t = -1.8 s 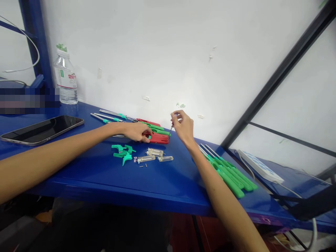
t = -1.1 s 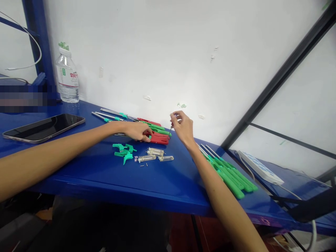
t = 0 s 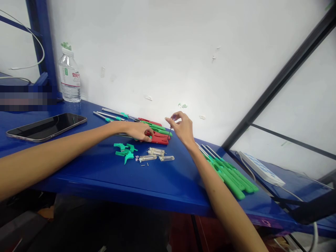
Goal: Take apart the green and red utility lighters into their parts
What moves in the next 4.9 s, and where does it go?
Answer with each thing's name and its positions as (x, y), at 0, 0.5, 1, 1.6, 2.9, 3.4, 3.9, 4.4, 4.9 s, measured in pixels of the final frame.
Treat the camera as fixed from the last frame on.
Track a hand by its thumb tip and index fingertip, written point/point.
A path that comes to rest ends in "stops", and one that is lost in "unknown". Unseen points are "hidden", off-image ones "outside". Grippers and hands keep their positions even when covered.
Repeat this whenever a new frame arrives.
red utility lighter: (157, 138) (157, 138) (157, 138) (160, 131) (158, 125) stops
small purple-handled screwdriver: (171, 125) (170, 130) (182, 145) (179, 149) stops
left hand: (152, 142)/(154, 138) (152, 144)/(153, 137) (153, 142)/(154, 137) (158, 135)/(158, 133) (154, 129)/(155, 123) stops
right hand: (166, 118)/(171, 120) (169, 119)/(166, 120) (174, 131)/(177, 130) (166, 126)/(168, 134) (170, 124)/(171, 129) (168, 133)/(172, 132) (168, 130)/(172, 133) (166, 133)/(170, 132) (171, 127)/(170, 132)

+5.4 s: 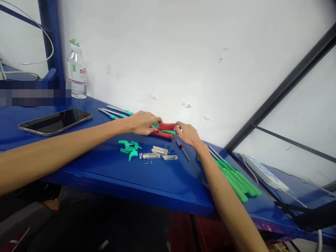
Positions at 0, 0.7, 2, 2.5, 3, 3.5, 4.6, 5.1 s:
left hand: (156, 129)/(160, 123) (157, 130)/(159, 124) (159, 131)/(161, 124) (161, 131)/(161, 125) (162, 131)/(161, 124) (161, 132)/(161, 125) (162, 124)/(162, 114) (164, 125)/(161, 118)
right hand: (176, 127)/(174, 128) (173, 125)/(173, 129) (172, 124)/(173, 131) (173, 122)/(174, 131) (173, 119)/(174, 129) (172, 122)/(173, 131) (177, 114)/(175, 125) (177, 112)/(176, 124)

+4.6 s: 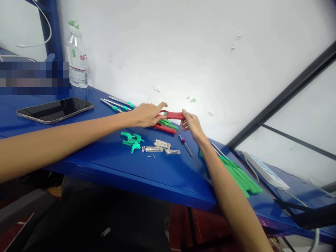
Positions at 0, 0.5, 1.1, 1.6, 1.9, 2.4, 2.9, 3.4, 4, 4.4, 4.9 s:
left hand: (166, 117)/(165, 107) (168, 118)/(164, 111) (170, 120)/(164, 116) (170, 120)/(165, 117) (172, 122)/(166, 123) (171, 122)/(164, 124) (168, 125)/(164, 126) (169, 124)/(156, 126) (171, 119)/(155, 124) (170, 118)/(156, 125) (170, 116)/(156, 125)
right hand: (181, 108)/(179, 120) (182, 105)/(180, 118) (185, 104)/(181, 114) (186, 104)/(181, 114) (186, 104)/(181, 111) (184, 104)/(181, 114) (180, 107)/(179, 116) (178, 109)/(177, 117) stops

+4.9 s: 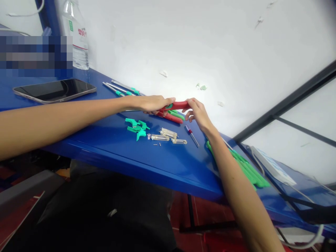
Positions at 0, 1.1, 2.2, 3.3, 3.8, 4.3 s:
red utility lighter: (175, 106) (176, 106) (173, 110) (173, 99) (177, 104) (174, 103)
small purple-handled screwdriver: (192, 134) (192, 134) (192, 134) (194, 125) (196, 113) (209, 93)
left hand: (177, 103)/(162, 113) (178, 102)/(161, 112) (175, 108)/(159, 117) (173, 95)/(160, 107) (177, 102)/(162, 111) (174, 108)/(164, 101)
right hand: (185, 97)/(185, 105) (188, 94)/(184, 106) (180, 100)/(179, 112) (188, 123)/(190, 125) (194, 108)/(195, 110) (210, 88)/(215, 90)

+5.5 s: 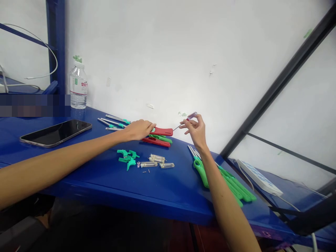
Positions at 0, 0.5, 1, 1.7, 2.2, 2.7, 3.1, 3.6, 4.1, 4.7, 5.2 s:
red utility lighter: (159, 131) (159, 132) (158, 130) (158, 130) (158, 131) (158, 131) (158, 132) (158, 133) (157, 135) (157, 137) (157, 143)
small purple-handled screwdriver: (184, 122) (183, 122) (182, 122) (181, 122) (181, 122) (180, 123) (179, 122) (177, 124) (175, 127) (175, 129) (170, 134)
left hand: (155, 135)/(151, 132) (154, 134)/(150, 131) (154, 133)/(151, 130) (154, 134)/(150, 131) (153, 135)/(150, 131) (154, 135)/(150, 131) (153, 135)/(150, 132) (154, 135)/(150, 132) (154, 136)/(150, 133) (154, 137)/(150, 134) (155, 142)/(150, 141)
right hand: (183, 119)/(189, 119) (181, 121)/(187, 121) (179, 121)/(183, 120) (179, 121)/(183, 120) (177, 120)/(184, 121) (176, 121)/(181, 121) (176, 122)/(179, 117) (175, 123)/(180, 117) (176, 120)/(176, 118) (178, 121)/(177, 119) (172, 124)/(171, 125)

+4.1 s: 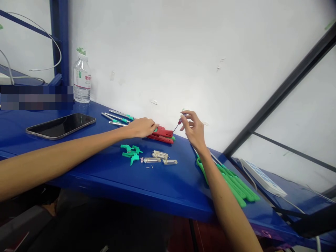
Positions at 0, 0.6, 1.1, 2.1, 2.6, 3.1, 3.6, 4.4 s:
red utility lighter: (160, 132) (160, 133) (160, 139) (159, 137) (166, 125) (169, 123) (169, 128) (167, 129)
small purple-handled screwdriver: (180, 123) (179, 125) (174, 131) (183, 163) stops
left hand: (157, 133)/(153, 129) (157, 133)/(153, 130) (158, 138)/(153, 137) (158, 137)/(155, 134) (160, 133)/(158, 126) (161, 133)/(159, 128) stops
right hand: (180, 116)/(181, 114) (183, 117)/(181, 115) (176, 120)/(175, 121) (167, 134)/(169, 136) (175, 121)/(174, 127) (180, 120)/(178, 119) (179, 124)/(176, 122) (177, 130)/(172, 125)

